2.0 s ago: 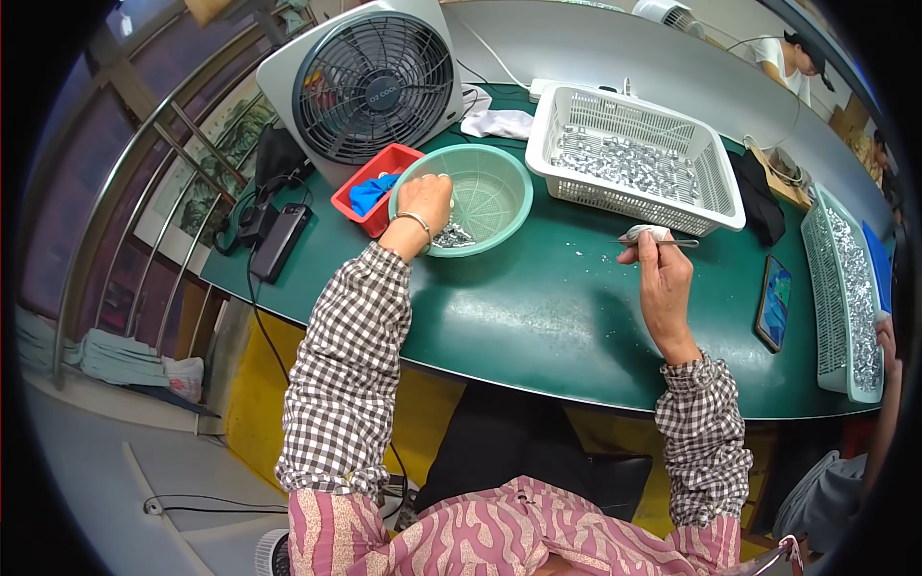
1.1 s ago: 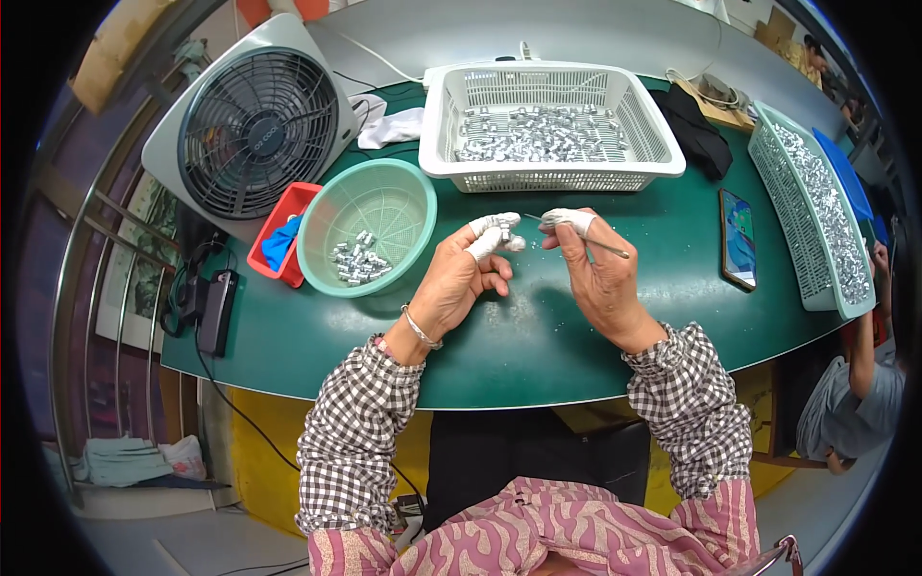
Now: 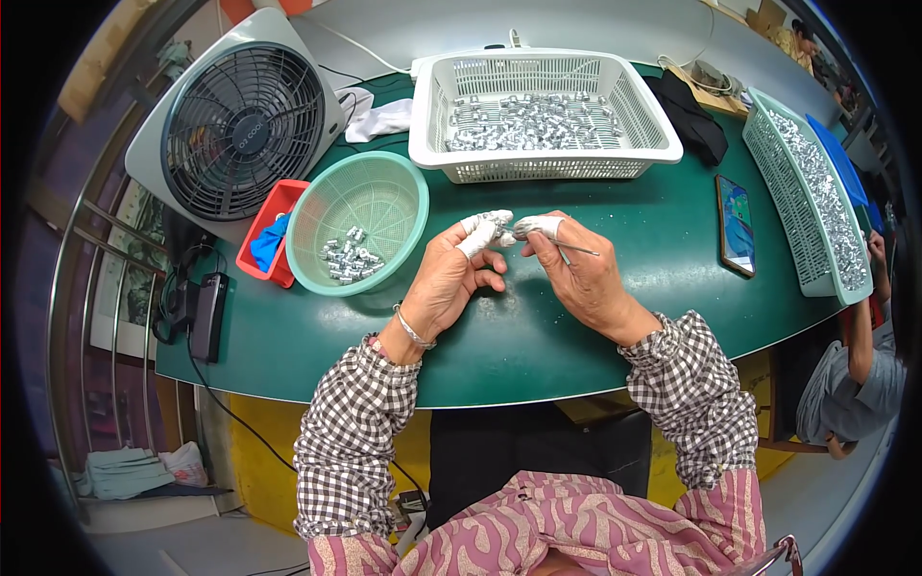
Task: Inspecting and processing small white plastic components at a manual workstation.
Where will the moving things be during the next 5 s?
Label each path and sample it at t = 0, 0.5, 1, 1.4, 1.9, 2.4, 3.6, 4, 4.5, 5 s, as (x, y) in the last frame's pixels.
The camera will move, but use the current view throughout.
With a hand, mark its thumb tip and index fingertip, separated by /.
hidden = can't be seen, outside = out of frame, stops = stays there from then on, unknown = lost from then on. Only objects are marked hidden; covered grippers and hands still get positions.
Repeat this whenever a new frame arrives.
thin metal scraping tool: (552, 242) (545, 259) (516, 262) (515, 253) (514, 241) (494, 249) (500, 258) stops
left hand: (489, 228)/(505, 222) (480, 222)/(494, 215) (477, 215)/(508, 221) (485, 216)/(513, 223) (462, 219)/(491, 216) (468, 221)/(488, 230) (472, 227)/(502, 230) (490, 229)/(518, 239) (490, 228)/(517, 236) (484, 226)/(512, 232)
right hand: (532, 241)/(525, 230) (527, 248)/(524, 238) (516, 271)/(533, 270) (510, 276)/(520, 274) (504, 241)/(499, 258) (491, 270)/(503, 265) (503, 276)/(516, 271) (518, 276)/(527, 273) (518, 279)/(527, 276) (515, 282)/(527, 282)

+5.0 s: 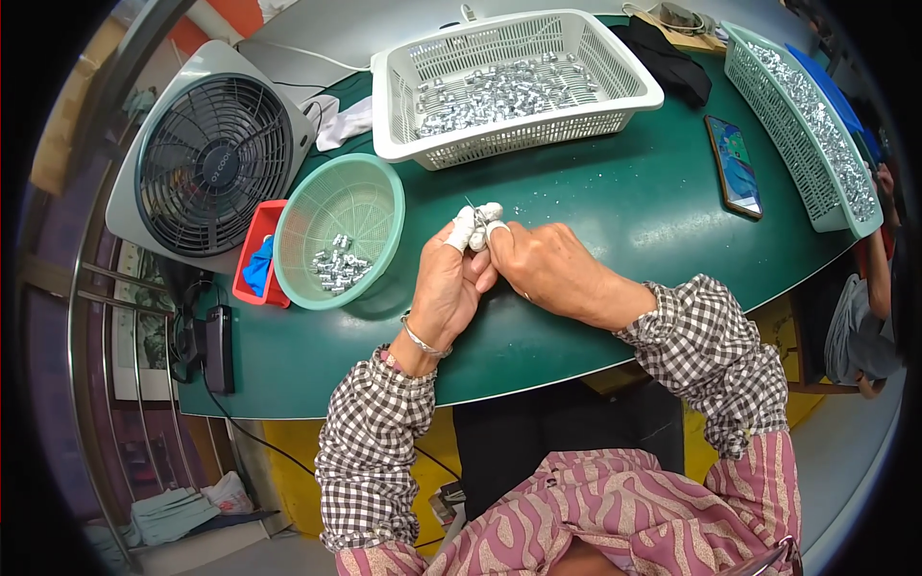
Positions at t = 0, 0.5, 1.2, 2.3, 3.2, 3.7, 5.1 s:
thin metal scraping tool: (493, 242) (496, 242) (515, 235) (523, 236) (529, 221) (551, 192) (549, 183)
small silvery-white component: (478, 220) (482, 220) (461, 210) (469, 217) (470, 215) hidden hidden
left hand: (461, 211)/(493, 211) (463, 209)/(495, 209) (442, 208)/(465, 199) (447, 208)/(469, 210) (457, 212)/(471, 207) (466, 216)/(463, 210) (400, 133)/(388, 118)
right hand: (506, 263)/(517, 261) (509, 256)/(516, 254) (510, 236)/(509, 220) (507, 235)/(505, 231) (505, 228)/(501, 232) (528, 198)/(519, 205) (534, 176)/(538, 182)

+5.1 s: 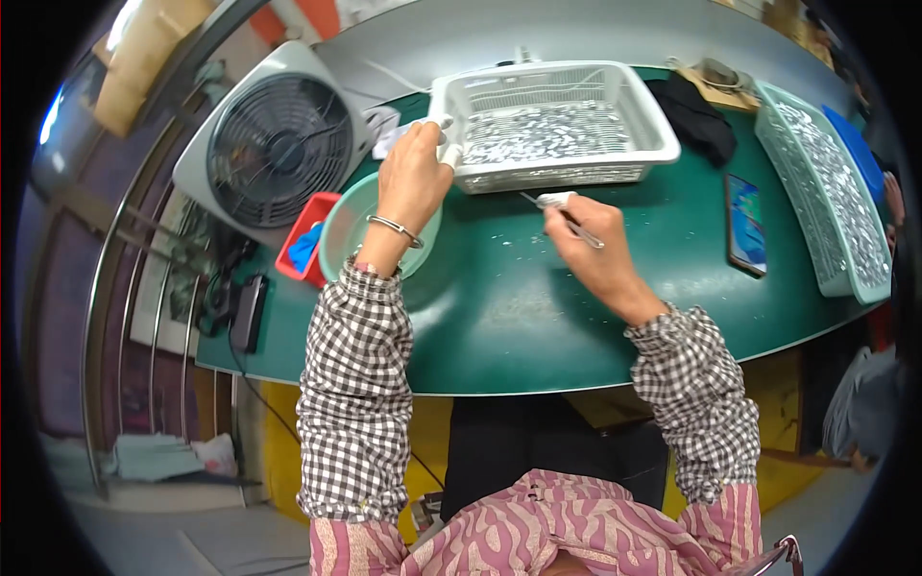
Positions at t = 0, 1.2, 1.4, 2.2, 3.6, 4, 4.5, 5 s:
thin metal scraping tool: (562, 219) (557, 232) (557, 237) (545, 255) (532, 250) (514, 270) (516, 259) (525, 254)
left hand: (445, 157)/(436, 142) (486, 230)/(496, 225) (499, 229)/(514, 223) (484, 228)/(504, 225) (498, 232)/(520, 242) (485, 225)/(509, 235) (493, 227)/(518, 238) (496, 225)/(523, 230)
right hand: (550, 211)/(553, 217) (542, 222)/(546, 228) (540, 226)/(540, 226) (529, 250)/(529, 243) (507, 252)/(520, 259) (515, 268)/(526, 269) (519, 268)/(531, 269) (516, 260)/(531, 262)

